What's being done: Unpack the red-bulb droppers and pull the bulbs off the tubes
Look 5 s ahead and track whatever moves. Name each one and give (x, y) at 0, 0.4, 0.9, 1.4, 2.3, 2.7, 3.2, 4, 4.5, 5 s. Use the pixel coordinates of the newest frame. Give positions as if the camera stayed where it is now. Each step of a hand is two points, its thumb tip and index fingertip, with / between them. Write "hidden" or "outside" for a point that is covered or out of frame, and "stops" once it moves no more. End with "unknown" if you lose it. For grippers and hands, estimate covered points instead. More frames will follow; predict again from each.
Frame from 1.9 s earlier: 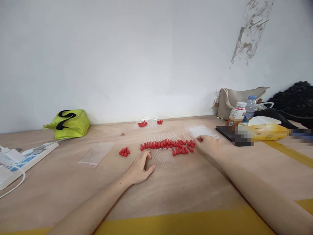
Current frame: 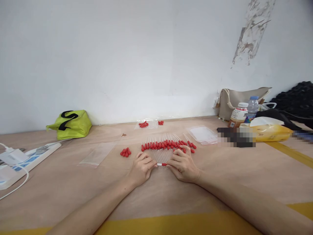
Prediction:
red-bulb dropper: (161, 164) (162, 165) (181, 143) (191, 143) (193, 142) hidden hidden hidden hidden hidden
red dropper bulb: hidden hidden hidden hidden hidden hidden (156, 158) (158, 166) (145, 159) (116, 142)
clear dropper tube: hidden hidden hidden hidden hidden hidden (166, 155) (166, 165) (169, 159) (170, 150)
left hand: (156, 165)/(158, 166) (155, 164)/(158, 166) (147, 158)/(151, 155) (152, 162)/(154, 155) (151, 163)/(151, 162) (155, 161)/(158, 158) (158, 159)/(161, 156) (158, 166)/(158, 169) (147, 159)/(149, 162) (115, 144)/(114, 142)
right hand: (169, 165)/(167, 166) (169, 166)/(168, 166) (185, 145)/(180, 143) (190, 145)/(194, 146) (195, 143)/(197, 146) (180, 148)/(180, 149) (165, 163)/(165, 162) (171, 164)/(171, 166) (176, 159)/(175, 161) (174, 152)/(171, 153)

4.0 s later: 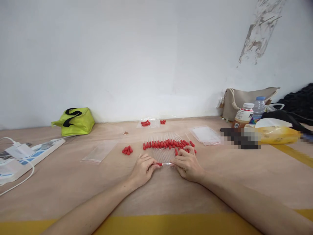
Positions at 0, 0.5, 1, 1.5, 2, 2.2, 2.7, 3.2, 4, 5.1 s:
red dropper bulb: (159, 164) (147, 158) (118, 140) (123, 146) (123, 148) (122, 148) stops
clear dropper tube: (167, 164) (171, 158) (172, 149) (173, 158) hidden hidden hidden hidden hidden hidden
red dropper bulb: hidden hidden hidden hidden hidden (147, 145) (146, 145) (144, 148) (156, 165) (122, 143)
clear dropper tube: hidden hidden hidden hidden hidden hidden hidden (152, 144) (164, 165) (171, 151)
left hand: (159, 165)/(159, 167) (149, 157)/(150, 160) (117, 142)/(116, 140) (125, 145)/(124, 145) (121, 143)/(123, 146) (124, 143)/(123, 143) (146, 148)/(141, 149) (140, 150)/(142, 149) (156, 165)/(156, 166) (121, 145)/(120, 144)
right hand: (172, 163)/(172, 165) (178, 158)/(176, 160) (176, 151)/(172, 152) (169, 164)/(170, 157) (172, 156)/(174, 157) (181, 146)/(182, 154) (181, 145)/(183, 154) (173, 149)/(171, 142) (166, 164)/(165, 164) (174, 153)/(172, 154)

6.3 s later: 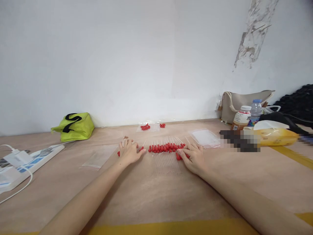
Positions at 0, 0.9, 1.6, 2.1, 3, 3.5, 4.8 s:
red dropper bulb: (142, 149) (154, 165) (156, 169) (133, 146) (123, 150) hidden hidden
clear dropper tube: (145, 142) (164, 164) (164, 169) (169, 154) (162, 163) hidden hidden
red dropper bulb: hidden hidden (150, 149) (150, 149) (150, 149) (150, 149) (146, 144)
left hand: (144, 149)/(138, 149) (154, 166)/(154, 166) (156, 169)/(157, 171) (131, 149)/(135, 144) (125, 148)/(124, 149) (149, 164)/(150, 164) (145, 145)/(145, 148)
right hand: (181, 150)/(181, 158) (169, 167)/(166, 160) (169, 168)/(169, 170) (175, 157)/(171, 155) (154, 175)/(159, 165) (173, 151)/(174, 154) (167, 165)/(169, 156)

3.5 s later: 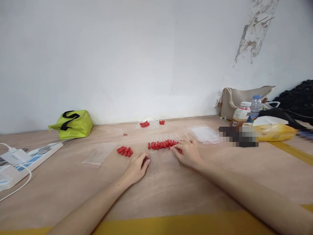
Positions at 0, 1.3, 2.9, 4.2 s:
red dropper bulb: (149, 146) (145, 141) (155, 166) hidden
clear dropper tube: (150, 138) (147, 134) (163, 166) (159, 161)
left hand: (149, 160)/(150, 161) (145, 142)/(144, 145) (153, 166)/(154, 167) unknown
right hand: (173, 147)/(173, 151) (167, 161)/(169, 152) (168, 166)/(168, 167) (159, 160)/(163, 159)

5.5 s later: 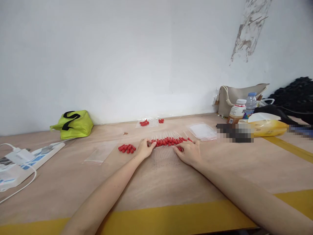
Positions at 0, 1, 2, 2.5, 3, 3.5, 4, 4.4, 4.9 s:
red dropper bulb: (151, 142) (149, 152) (157, 157) (157, 158) (150, 155) (128, 143) (122, 145) (124, 147) hidden
clear dropper tube: (153, 136) (157, 147) (164, 157) (164, 157) (169, 154) (171, 148) (166, 155) (165, 156) hidden
left hand: (155, 142)/(151, 143) (145, 154)/(146, 153) (157, 158)/(158, 158) (156, 158)/(158, 159) (150, 156)/(153, 157) (129, 143)/(130, 139) (128, 144)/(125, 145) (125, 142)/(124, 143) (156, 142)/(152, 143)
right hand: (175, 146)/(177, 149) (165, 157)/(163, 144) (165, 156)/(164, 157) (165, 157)/(164, 158) (169, 153)/(168, 154) (173, 146)/(171, 147) (167, 155)/(167, 152) (165, 161)/(167, 153) (178, 142)/(177, 145)

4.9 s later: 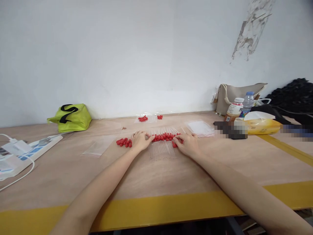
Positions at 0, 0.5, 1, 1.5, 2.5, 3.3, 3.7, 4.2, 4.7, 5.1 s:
red dropper bulb: (151, 138) (149, 137) (156, 145) (157, 147) (133, 137) (124, 139) hidden hidden hidden hidden
clear dropper tube: hidden (153, 133) (164, 144) (164, 147) (170, 140) (166, 149) hidden hidden hidden hidden
red-bulb dropper: hidden hidden hidden hidden hidden hidden hidden (174, 133) (172, 133) (168, 144)
left hand: (154, 137)/(150, 138) (151, 137)/(149, 139) (154, 147)/(155, 145) (158, 149)/(160, 145) (133, 138)/(136, 137) (132, 138)/(130, 138) (173, 165)/(180, 153) (171, 156)/(178, 152) (170, 155)/(176, 146) (154, 151)/(154, 138)
right hand: (175, 138)/(175, 140) (174, 140)/(172, 140) (165, 145)/(161, 141) (163, 147)/(161, 145) (174, 142)/(171, 141) (165, 151)/(167, 144) (178, 135)/(178, 135) (171, 132)/(176, 135) (171, 131)/(174, 133) (173, 142)/(175, 144)

